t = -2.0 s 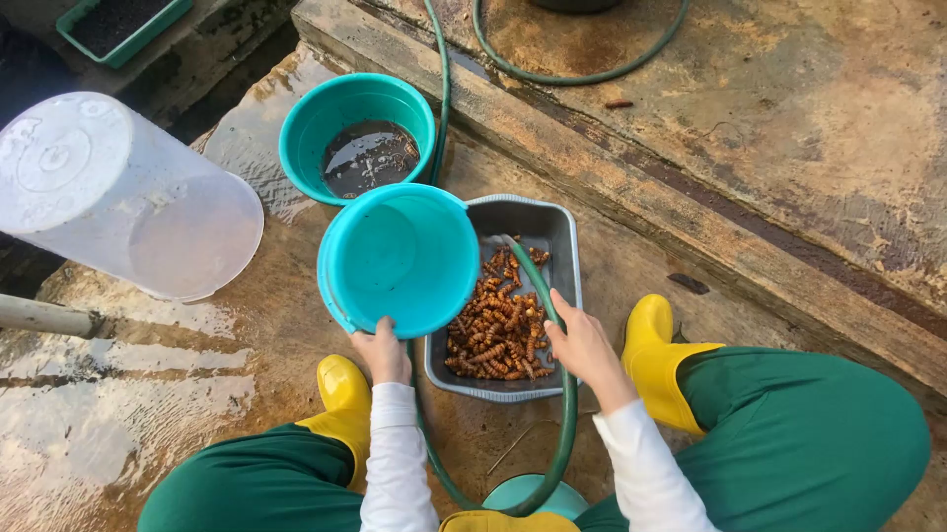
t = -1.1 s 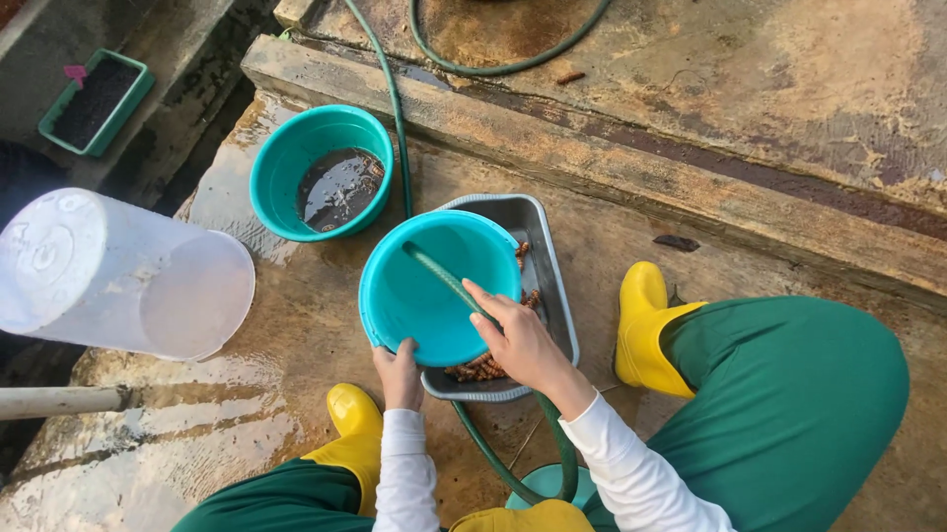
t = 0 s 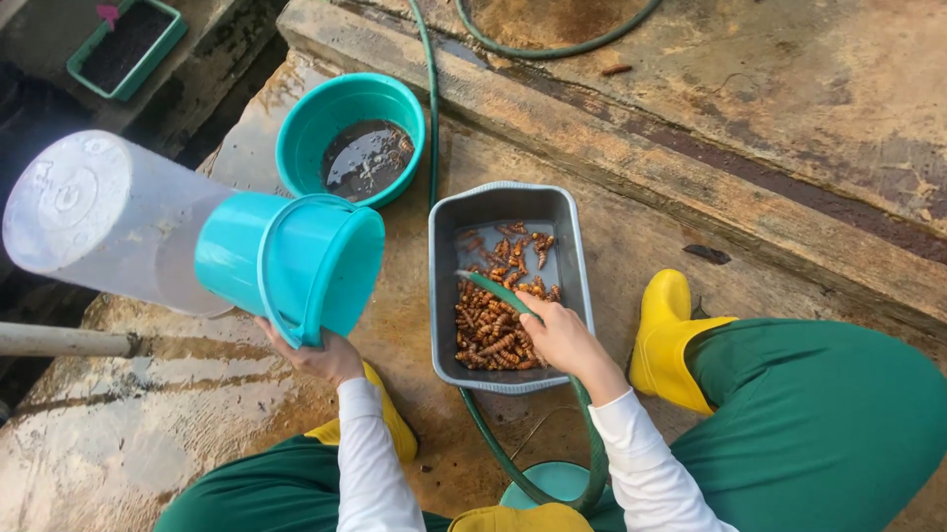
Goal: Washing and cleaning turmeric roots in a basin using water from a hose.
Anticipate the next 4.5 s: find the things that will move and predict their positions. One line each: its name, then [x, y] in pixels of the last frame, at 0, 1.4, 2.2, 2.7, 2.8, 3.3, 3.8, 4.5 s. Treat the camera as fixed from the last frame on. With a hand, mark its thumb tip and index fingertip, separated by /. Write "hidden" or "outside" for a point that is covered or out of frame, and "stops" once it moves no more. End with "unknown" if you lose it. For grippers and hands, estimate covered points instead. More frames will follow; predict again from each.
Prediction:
small turquoise bucket: [290, 266] [357, 283] stops
green garden hose: [562, 347] [554, 361] [512, 368] [497, 359] [494, 359] [497, 353] stops
left hand: [311, 325]/[269, 312] [457, 326]/[437, 313] [517, 415]/[498, 371] [499, 401]/[483, 361] [493, 401]/[477, 362] [495, 390]/[481, 355] [498, 391]/[485, 353] [500, 398]/[487, 362]
right hand: [522, 316]/[519, 289] [532, 305]/[534, 289] [533, 329]/[528, 307] [532, 340]/[539, 313] [523, 337]/[531, 310] [515, 354]/[517, 316] [536, 364]/[532, 333] [533, 345]/[531, 303]

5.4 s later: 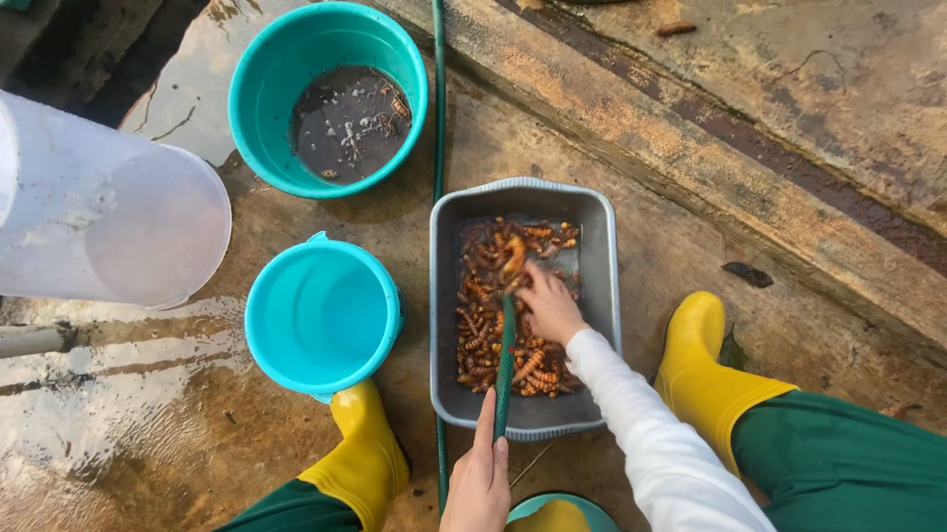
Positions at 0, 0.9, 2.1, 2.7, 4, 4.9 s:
green garden hose: [503, 384] [497, 403] [486, 364] [470, 371] [490, 411] [501, 383]
left hand: [501, 442]/[485, 396] [496, 437]/[481, 384] [486, 434]/[469, 389] [476, 430]/[454, 378] [493, 430]/[473, 378] [499, 425]/[478, 375]
right hand: [530, 317]/[522, 287] [531, 323]/[543, 300] [518, 260]/[519, 243] [533, 332]/[533, 314] [521, 321]/[512, 291] [557, 288]/[558, 259]

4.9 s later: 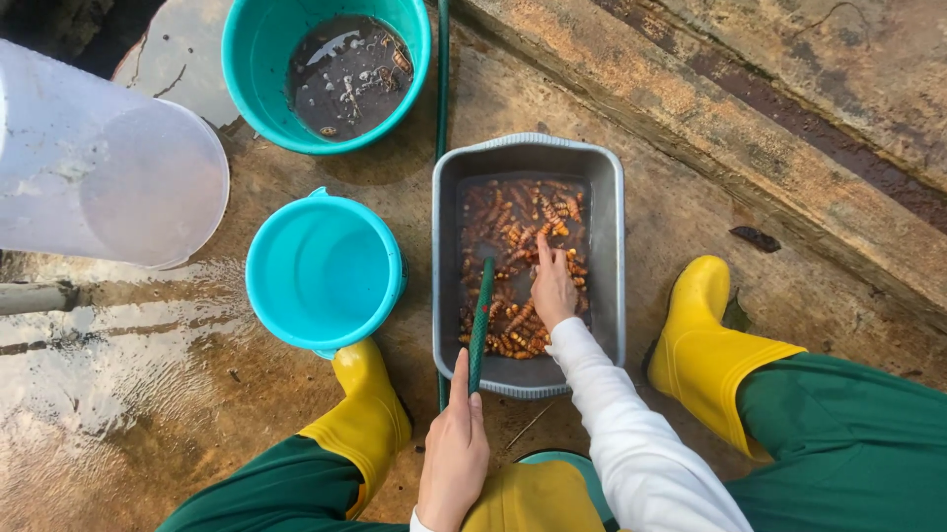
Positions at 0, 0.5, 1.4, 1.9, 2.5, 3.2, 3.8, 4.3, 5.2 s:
green garden hose: [476, 349] [496, 347] outside stops
branched turmeric root cluster: hidden hidden [508, 323] [511, 320] [512, 309] [507, 335] [513, 325] [522, 337] [509, 354]
left hand: [476, 399]/[457, 350] [497, 403]/[475, 350] [503, 326]/[524, 320] [517, 329]/[517, 312] [499, 323]/[517, 313] [513, 347]/[509, 339] [511, 338]/[510, 330] [493, 333]/[512, 326] [518, 355]/[507, 354]
right hand: [538, 269]/[540, 241] [536, 259]/[538, 259] [512, 345]/[515, 338] [517, 344]/[526, 340] [553, 324]/[554, 316] [522, 348]/[529, 343] [544, 336]/[550, 327] [546, 338]/[546, 332] [525, 367]/[525, 362]

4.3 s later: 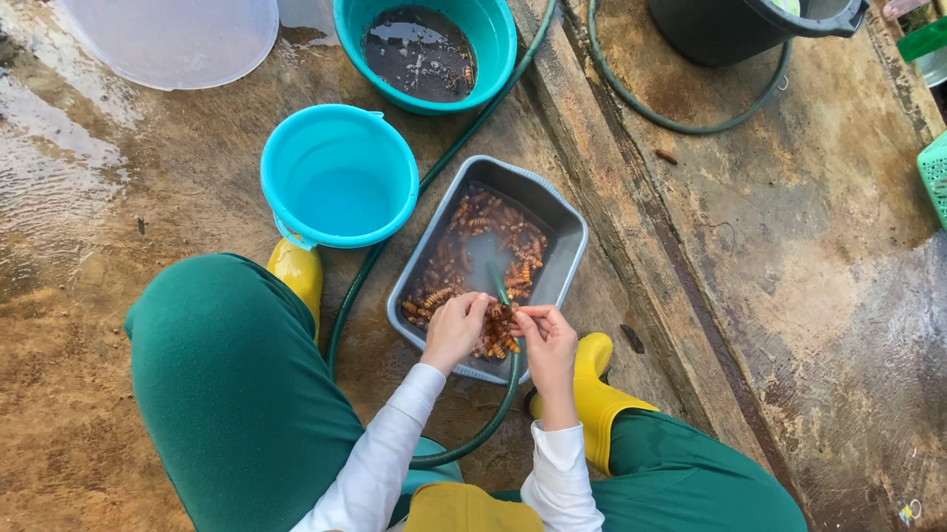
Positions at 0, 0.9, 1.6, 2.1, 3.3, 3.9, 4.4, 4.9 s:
branched turmeric root cluster: [500, 307] [502, 307] [503, 308] [498, 313] [494, 295] [493, 301] [491, 304] [481, 316]
left hand: [483, 294]/[489, 300] [506, 312]/[492, 310] [500, 313]/[490, 310] [495, 320]/[485, 314] [493, 296]/[487, 296] [482, 316]/[474, 296] [478, 315]/[469, 309] [468, 322]/[457, 318]
right hand: [522, 313]/[521, 311] [514, 319]/[518, 314] [508, 315]/[513, 315] [514, 317]/[521, 315] [509, 93]/[508, 80] [490, 350]/[503, 317] [510, 318]/[510, 309] [496, 324]/[491, 308]

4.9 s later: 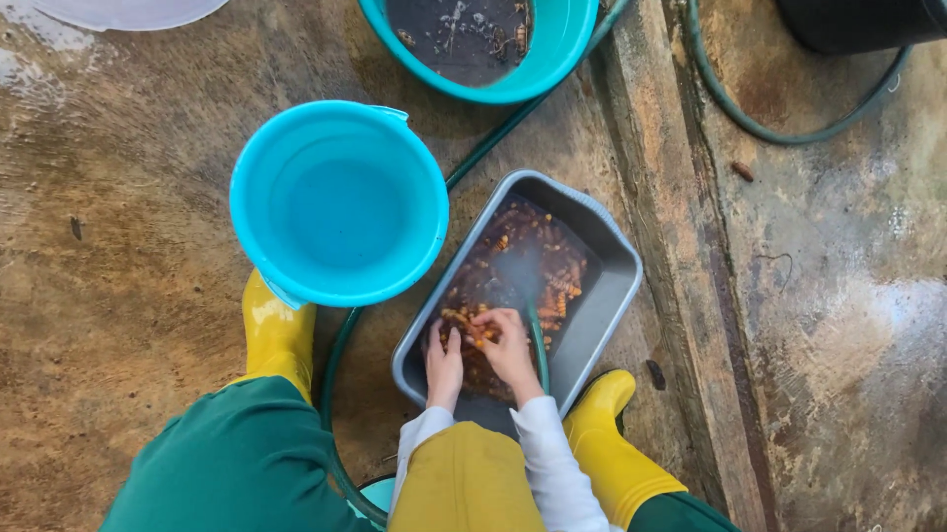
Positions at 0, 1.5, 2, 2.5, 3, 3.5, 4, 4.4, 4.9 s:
green garden hose: [542, 362] [542, 362] [542, 362] [555, 388] [569, 413] [604, 424] [710, 501] [679, 508] [670, 509]
branched turmeric root cluster: [471, 324] [499, 321] [494, 335] [484, 327] [498, 318] [490, 311] [521, 333] [555, 348] [563, 354]
left hand: [455, 330]/[443, 317] [466, 330]/[457, 320] [489, 337]/[496, 339] [480, 321]/[479, 328] [493, 318]/[496, 302] [485, 311]/[483, 297] [466, 305]/[471, 292] [478, 299]/[468, 282] [478, 292]/[480, 279]
right hand: [487, 337]/[484, 317] [505, 335]/[505, 327] [528, 339]/[530, 328] [532, 388]/[537, 345] [545, 404]/[545, 361] [533, 400]/[535, 357] [538, 414]/[542, 367] [544, 436]/[553, 386] [552, 452]/[566, 401]

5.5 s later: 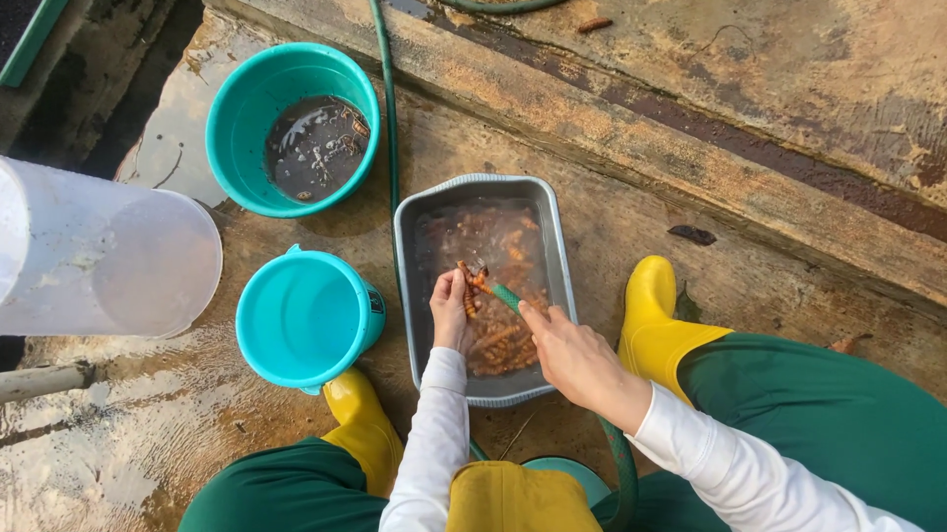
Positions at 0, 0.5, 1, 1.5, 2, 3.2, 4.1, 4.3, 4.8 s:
green garden hose: [540, 325] [537, 326] [536, 324] [531, 326] [523, 317] [448, 356] [457, 351] stops
branched turmeric root cluster: [472, 285] [472, 288] [473, 299] [470, 294] [320, 296] [315, 284] stops
small bunch of turmeric roots: hidden hidden hidden hidden hidden [500, 283] [494, 275] [493, 269] [490, 262]
left hand: [459, 271]/[466, 278] [478, 274]/[476, 280] [459, 277]/[475, 279] [444, 279]/[461, 284] [334, 299]/[296, 296] [456, 378]/[446, 335] [461, 384]/[450, 339] stops
right hand: [540, 341]/[527, 302] [538, 345]/[525, 303] [536, 346]/[521, 302] [531, 347]/[517, 304] [523, 328]/[514, 296] [488, 281]/[493, 267] [500, 258]/[482, 263] [492, 269]/[486, 264] [487, 271]/[485, 259]

